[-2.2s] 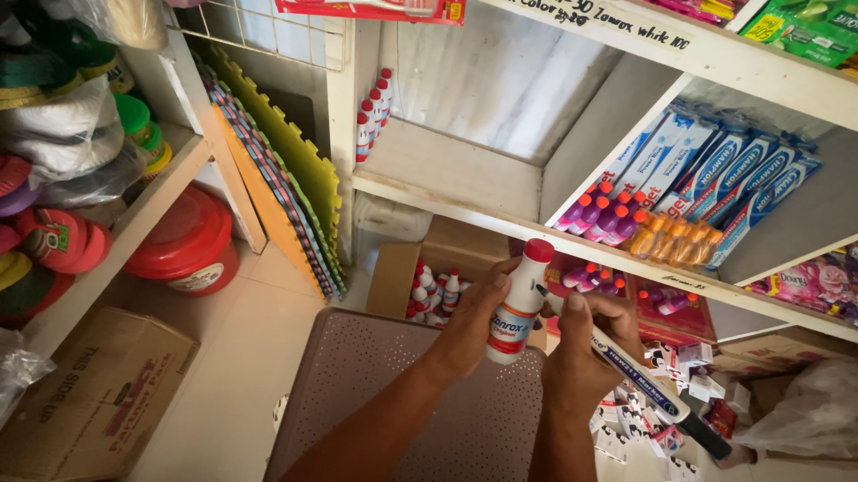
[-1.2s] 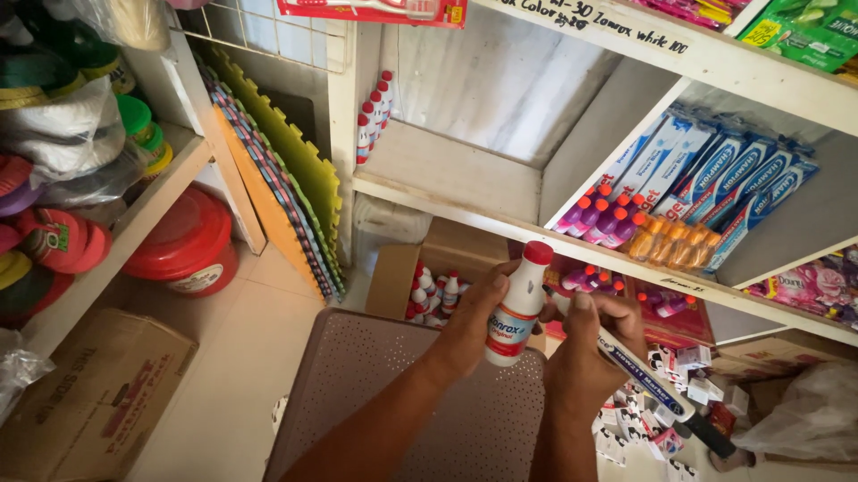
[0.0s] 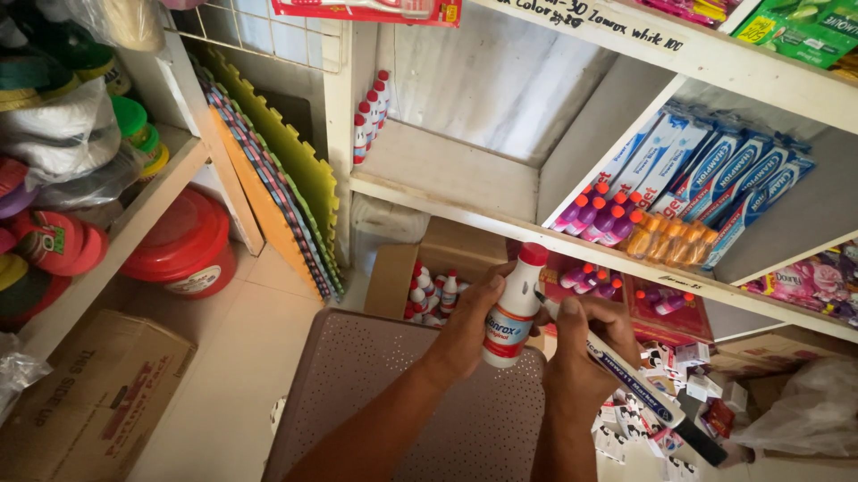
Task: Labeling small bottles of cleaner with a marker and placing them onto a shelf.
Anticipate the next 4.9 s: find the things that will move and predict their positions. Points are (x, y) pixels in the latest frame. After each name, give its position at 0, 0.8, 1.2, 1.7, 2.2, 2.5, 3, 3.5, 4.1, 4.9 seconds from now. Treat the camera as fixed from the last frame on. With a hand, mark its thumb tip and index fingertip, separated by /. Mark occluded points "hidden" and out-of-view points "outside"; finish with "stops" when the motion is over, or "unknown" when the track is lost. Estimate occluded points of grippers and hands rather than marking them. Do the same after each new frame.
white marker with black cap: (635, 383) (640, 339) (589, 308) (470, 211) (420, 175) (410, 162) (403, 153) (396, 145) (394, 142) (452, 219)
small white bottle with red cap: (513, 307) (494, 297) (483, 271) (422, 189) (401, 154) (399, 145) (397, 140) (386, 131) (385, 127) (374, 129)
left hand: (496, 276)/(533, 275) (480, 277)/(520, 280) (482, 269)/(500, 270) (428, 199)/(428, 177) (409, 166)/(410, 146) (398, 168)/(394, 154) (394, 174)/(391, 159) (391, 171)/(382, 151) (391, 163)/(382, 151) (399, 225)/(401, 221)
right hand: (570, 301)/(574, 311) (607, 294)/(600, 299) (570, 265)/(551, 260) (452, 211)/(449, 199) (410, 185)/(415, 177) (402, 173)/(408, 162) (398, 165)/(404, 153) (391, 159)/(396, 145) (390, 154)/(395, 141) (434, 220)/(433, 220)

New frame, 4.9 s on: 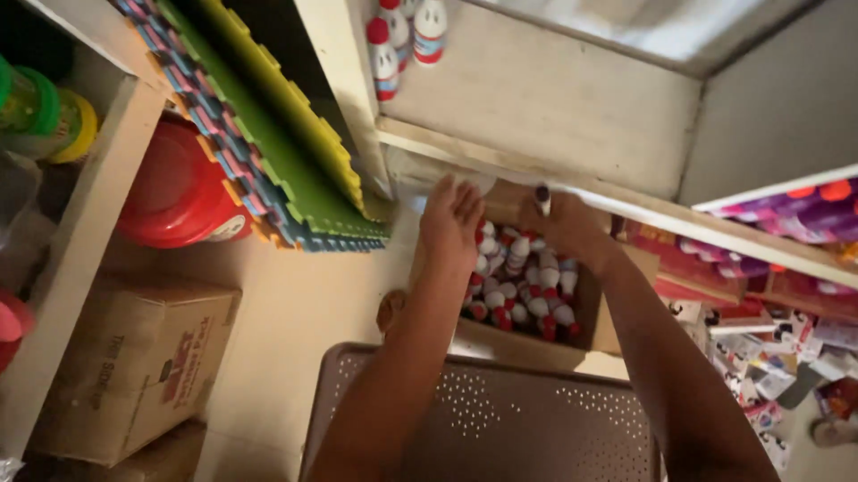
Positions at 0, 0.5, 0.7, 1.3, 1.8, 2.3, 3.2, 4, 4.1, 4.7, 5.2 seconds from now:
white marker with black cap: (543, 201) (500, 219) (487, 224) (564, 269) outside outside outside outside outside hidden outside
small white bottle with red cap: hidden hidden hidden (531, 275) outside outside outside outside outside outside outside
left hand: (451, 188)/(454, 174) (430, 226)/(430, 220) (438, 226)/(437, 221) (474, 228)/(480, 215) outside/(608, 458) outside outside outside outside outside outside
right hand: (511, 203)/(509, 194) (494, 249)/(492, 234) (491, 253)/(486, 236) (556, 283)/(553, 251) outside outside outside outside outside outside outside

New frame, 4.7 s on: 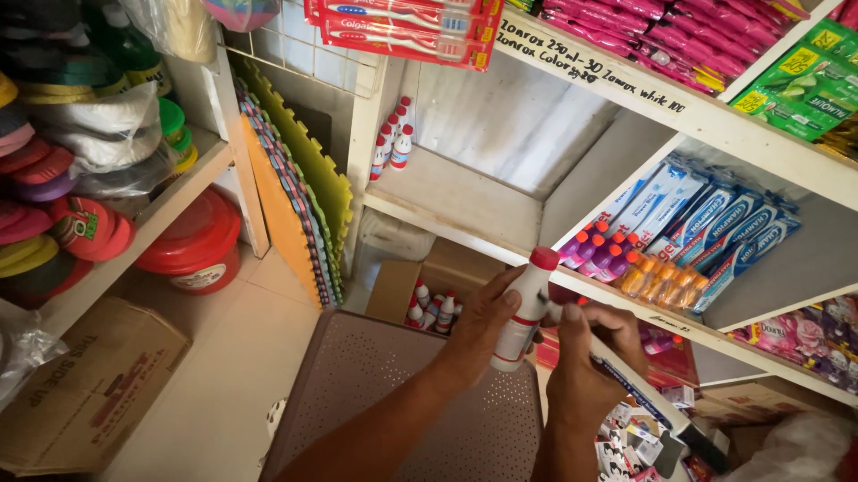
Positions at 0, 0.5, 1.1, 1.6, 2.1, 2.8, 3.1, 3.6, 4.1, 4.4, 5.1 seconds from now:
white marker with black cap: (641, 388) (645, 385) (642, 382) (638, 384) (643, 382) (641, 382) (632, 370) (645, 345) (575, 280) (488, 251) (439, 189)
small white bottle with red cap: (523, 311) (520, 311) (521, 311) (518, 311) (518, 311) (516, 309) (513, 310) (497, 306) (468, 271) (445, 240) (423, 180)
left hand: (516, 293)/(540, 275) (510, 288)/(539, 271) (508, 287)/(543, 273) (504, 286)/(539, 270) (504, 286)/(538, 284) (500, 285)/(535, 267) (495, 284)/(534, 278) (481, 286)/(512, 300) (455, 253)/(484, 270) (432, 227)/(453, 240) (413, 192)/(411, 181)
right hand: (572, 308)/(577, 317) (587, 308)/(589, 316) (584, 306)/(587, 313) (573, 308)/(579, 315) (581, 306)/(586, 313) (571, 306)/(576, 314) (565, 298)/(572, 308) (612, 303)/(601, 305) (537, 256)/(531, 248) (464, 254)/(463, 242) (419, 200)/(425, 197)

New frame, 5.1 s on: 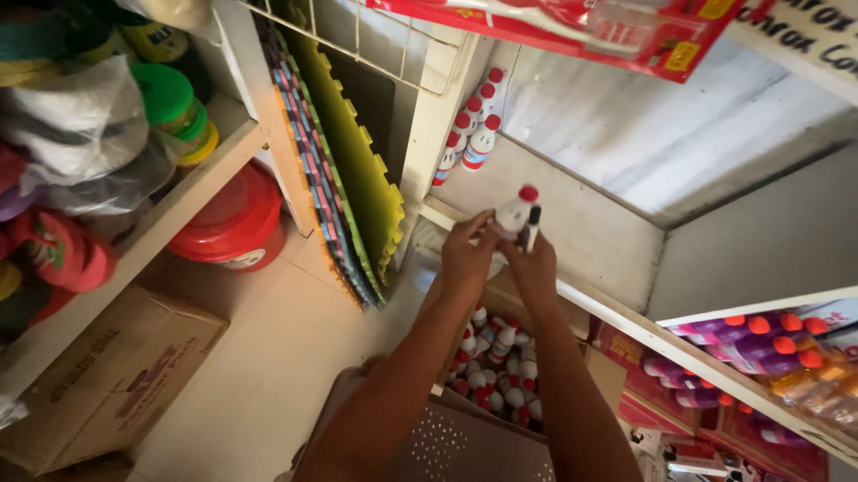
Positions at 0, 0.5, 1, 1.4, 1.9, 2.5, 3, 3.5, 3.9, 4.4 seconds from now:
white marker with black cap: (531, 229) (499, 176) (493, 172) (524, 178) (544, 353) (521, 370) (531, 363) outside outside outside
small white bottle with red cap: (512, 217) (484, 169) (477, 161) (461, 161) stops
left hand: (494, 232)/(492, 213) (468, 202)/(468, 179) (471, 194)/(463, 175) (467, 201)/(464, 183) (461, 296)/(466, 289) (470, 309)/(474, 308) (483, 313)/(489, 310) outside/(618, 476) outside outside
right hand: (500, 241)/(509, 234) (476, 191)/(490, 186) (479, 187)/(486, 176) (514, 189)/(513, 188) (547, 368)/(541, 358) (523, 375)/(521, 370) (535, 373)/(536, 371) outside outside outside

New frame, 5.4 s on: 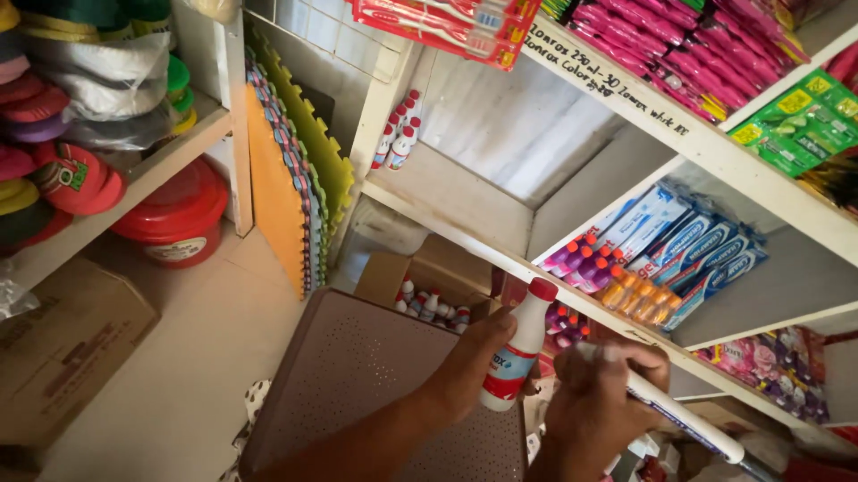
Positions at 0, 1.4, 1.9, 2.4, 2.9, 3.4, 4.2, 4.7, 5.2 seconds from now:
white marker with black cap: (677, 412) (697, 423) (693, 419) (685, 415) (679, 412) (673, 417) (681, 397) (625, 358) (479, 231)
small white bottle with red cap: (517, 347) (539, 348) (539, 350) (538, 351) (535, 349) (535, 349) (524, 348) (494, 309) (430, 212)
left hand: (510, 320)/(528, 334) (531, 323)/(552, 318) (526, 323)/(552, 317) (524, 321)/(552, 318) (523, 321)/(552, 336) (522, 318)/(552, 330) (505, 314)/(526, 331) (489, 289)/(506, 306) (435, 212)/(433, 200)
right hand: (611, 349)/(609, 358) (608, 334)/(596, 362) (623, 339)/(619, 350) (616, 333)/(608, 345) (609, 328)/(602, 341) (596, 332)/(592, 351) (609, 329)/(599, 342) (582, 307)/(572, 309) (469, 229)/(466, 222)

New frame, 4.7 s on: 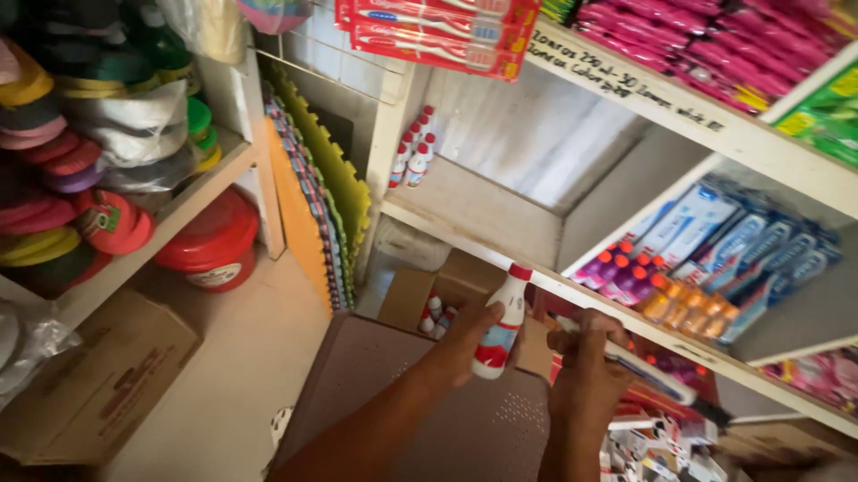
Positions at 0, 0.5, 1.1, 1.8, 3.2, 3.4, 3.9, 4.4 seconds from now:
white marker with black cap: (646, 372) (492, 242) (446, 197) (429, 192) (478, 217) (465, 264) (438, 293) (430, 303)
small white bottle with red cap: (500, 324) (439, 226) (427, 182) (419, 184) (407, 177) stops
left hand: (497, 303)/(518, 320) (446, 226)/(444, 214) (430, 186)/(432, 174) (407, 213)/(408, 197) (413, 221)/(408, 210) (408, 256)/(404, 250) (392, 275)/(392, 272) (398, 279)/(395, 275)
right hand: (596, 318)/(586, 321) (481, 240)/(478, 234) (427, 209)/(434, 210) (419, 207)/(427, 198) (466, 233)/(461, 227) (459, 274)/(458, 277) (434, 308)/(430, 309) (424, 306)/(426, 303)

